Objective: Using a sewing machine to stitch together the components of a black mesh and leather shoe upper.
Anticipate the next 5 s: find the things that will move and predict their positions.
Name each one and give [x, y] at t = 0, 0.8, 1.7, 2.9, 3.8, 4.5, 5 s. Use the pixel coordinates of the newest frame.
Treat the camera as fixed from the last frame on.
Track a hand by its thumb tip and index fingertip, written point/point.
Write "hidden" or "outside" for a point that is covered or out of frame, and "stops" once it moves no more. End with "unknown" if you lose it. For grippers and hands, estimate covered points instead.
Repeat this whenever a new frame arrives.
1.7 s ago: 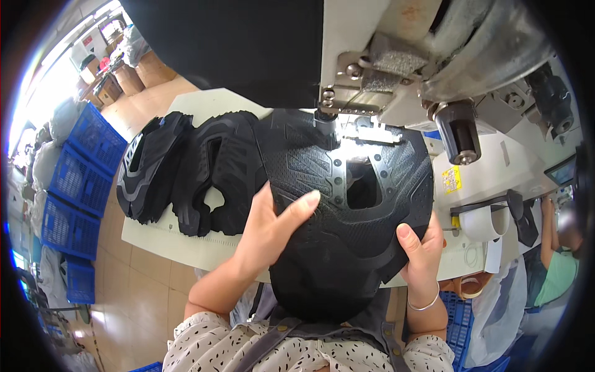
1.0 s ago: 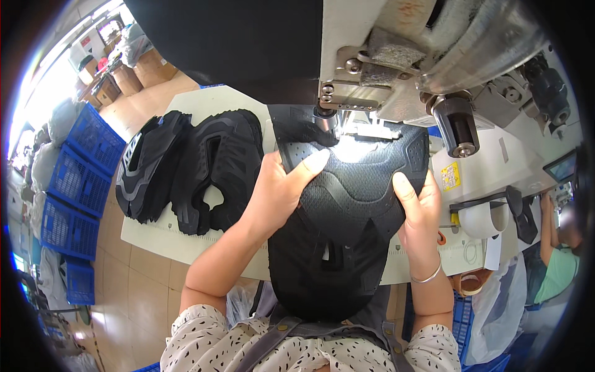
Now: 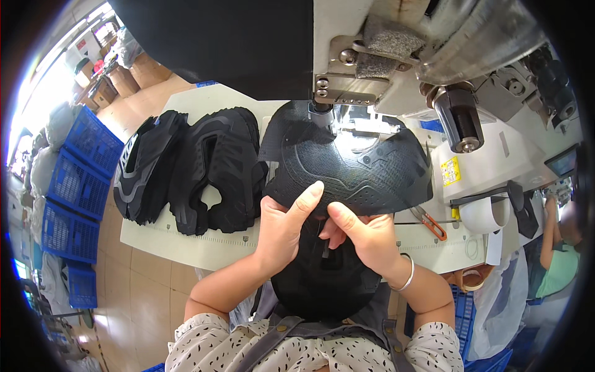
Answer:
black mesh and leather shoe upper: [349, 160] [341, 173] [352, 168] [345, 176] [335, 180] [329, 165] [338, 145]
left hand: [318, 183]/[324, 187] [327, 167]/[328, 174] [328, 157]/[327, 158] [311, 144]/[324, 158] [297, 209]/[308, 207] [291, 173]/[292, 175] [290, 140]/[284, 145]
right hand: [337, 205]/[328, 209] [413, 160]/[407, 136] [413, 155]/[410, 134] [398, 191]/[402, 166] [394, 222]/[402, 183] [411, 203]/[414, 180] [411, 166]/[409, 148]

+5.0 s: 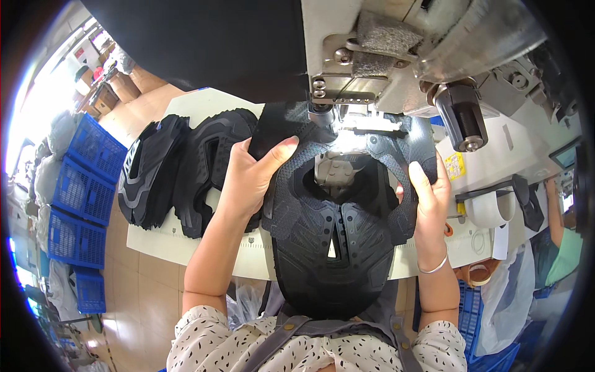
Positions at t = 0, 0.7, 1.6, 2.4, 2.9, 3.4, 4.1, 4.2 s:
black mesh and leather shoe upper: [339, 144] [230, 146] [223, 171] stops
black mesh and leather shoe upper: [335, 242] [335, 242] [335, 242] [341, 239] [325, 232] [340, 194] [351, 192] [351, 182]
left hand: [291, 140]/[285, 145] [228, 111]/[224, 95] [307, 224]/[284, 180] [304, 223]/[277, 184] [299, 224]/[322, 208] [311, 180]/[329, 158] [326, 205]/[336, 212] [325, 191]/[335, 196]
right hand: [414, 163]/[412, 145] [395, 118]/[389, 112] [403, 201]/[409, 177] [396, 234]/[400, 218] [405, 192]/[397, 174] [411, 201]/[406, 163] [407, 216]/[408, 188] [405, 205]/[403, 181]

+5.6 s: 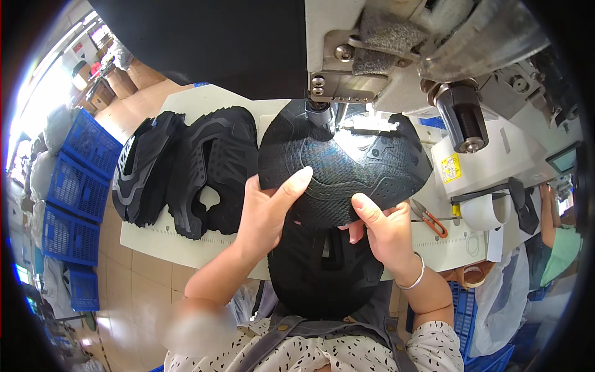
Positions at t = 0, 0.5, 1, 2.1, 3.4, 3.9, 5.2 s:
black mesh and leather shoe upper: [344, 166] [338, 166] [339, 174] [352, 170] [345, 173] [336, 182] [332, 140]
left hand: [304, 169]/[315, 168] [332, 175]/[337, 171] [326, 166]/[329, 167] [322, 158]/[323, 154] [322, 167]/[328, 180] [314, 215]/[326, 213] [290, 128]/[293, 131]
right hand: [356, 198]/[348, 195] [344, 266]/[337, 262] [412, 152]/[408, 137] [410, 150]/[409, 134] [402, 182]/[402, 158] [417, 205]/[430, 177] [408, 155]/[407, 144]

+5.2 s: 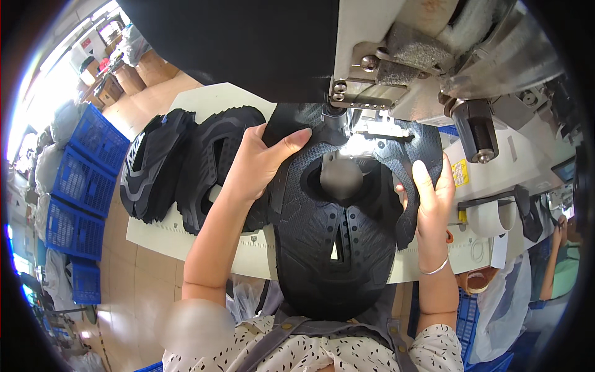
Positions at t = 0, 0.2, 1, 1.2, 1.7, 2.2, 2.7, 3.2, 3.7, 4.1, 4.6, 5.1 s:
black mesh and leather shoe upper: [349, 144] [318, 133] [229, 169] stops
black mesh and leather shoe upper: [337, 242] [337, 242] [337, 242] [337, 242] [342, 241] [344, 234] [356, 198] [362, 196] [365, 172] [365, 159] [363, 165] [360, 167]
left hand: [304, 130]/[307, 133] [295, 117]/[300, 119] [246, 196]/[222, 164] [308, 231]/[283, 181] [308, 229]/[283, 188] [313, 228]/[335, 215] [331, 188]/[352, 169] [334, 201]/[343, 195] [330, 169]/[338, 176] [325, 135]/[333, 132] [319, 168]/[324, 173] [330, 197]/[336, 207]
right hand: [418, 161]/[417, 150] [414, 137]/[410, 130] [394, 198]/[398, 191] [403, 196]/[406, 187] [395, 235]/[392, 215] [402, 210]/[387, 192] [422, 205]/[414, 164] [415, 217]/[414, 187] [408, 187]/[404, 173] [399, 171]/[392, 160] [382, 192]/[377, 199] [352, 208]/[345, 216]

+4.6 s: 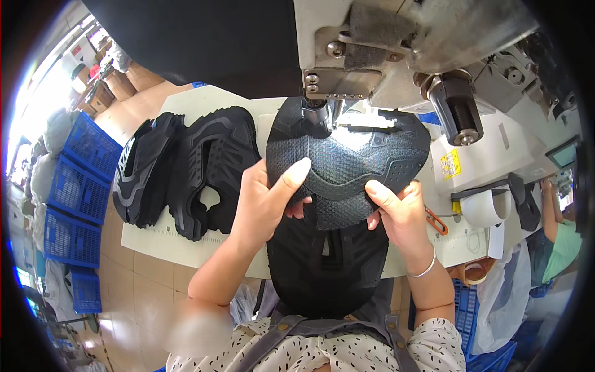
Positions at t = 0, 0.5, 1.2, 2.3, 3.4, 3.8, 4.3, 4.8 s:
black mesh and leather shoe upper: [346, 158] [343, 160] [337, 172] [346, 169] [337, 177] [335, 176] [330, 160] [331, 141]
left hand: [304, 164]/[310, 169] [316, 192]/[323, 202] [330, 172]/[337, 191] [323, 160]/[327, 171] [340, 236]/[347, 232] [282, 211]/[295, 210] [284, 167]/[283, 172] [280, 137]/[254, 144]
right hand: [370, 185]/[365, 193] [340, 203]/[333, 212] [414, 157]/[409, 136] [413, 153]/[409, 128] [385, 240]/[388, 195] [390, 215]/[397, 184] [415, 182]/[412, 173] [411, 158]/[405, 146]

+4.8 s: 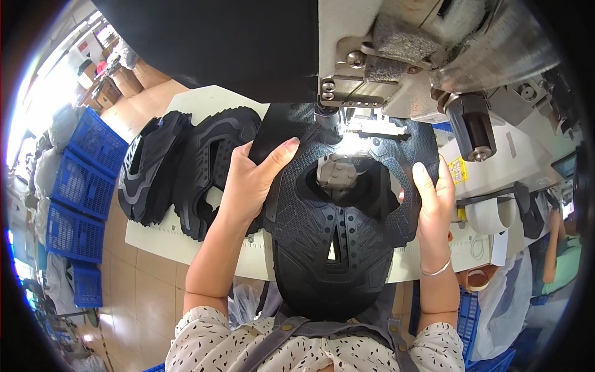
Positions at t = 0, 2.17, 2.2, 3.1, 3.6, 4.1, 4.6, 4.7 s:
black mesh and leather shoe upper: [342, 147] [230, 182] stops
black mesh and leather shoe upper: [335, 244] [348, 236] [347, 235] [349, 235] [346, 239] [350, 232] [377, 233] [359, 237]
left hand: [289, 141]/[262, 146] [299, 238]/[295, 243] [300, 239]/[301, 245] [299, 236]/[272, 199] [297, 240]/[268, 204] [307, 248]/[275, 205] [296, 242]/[303, 227] [304, 242]/[328, 226]
right hand: [420, 164]/[414, 153] [400, 224]/[391, 210] [399, 223]/[390, 209] [382, 226]/[399, 202] [381, 229]/[403, 199] [382, 222]/[393, 214] [416, 209]/[398, 189] [411, 204]/[393, 186]

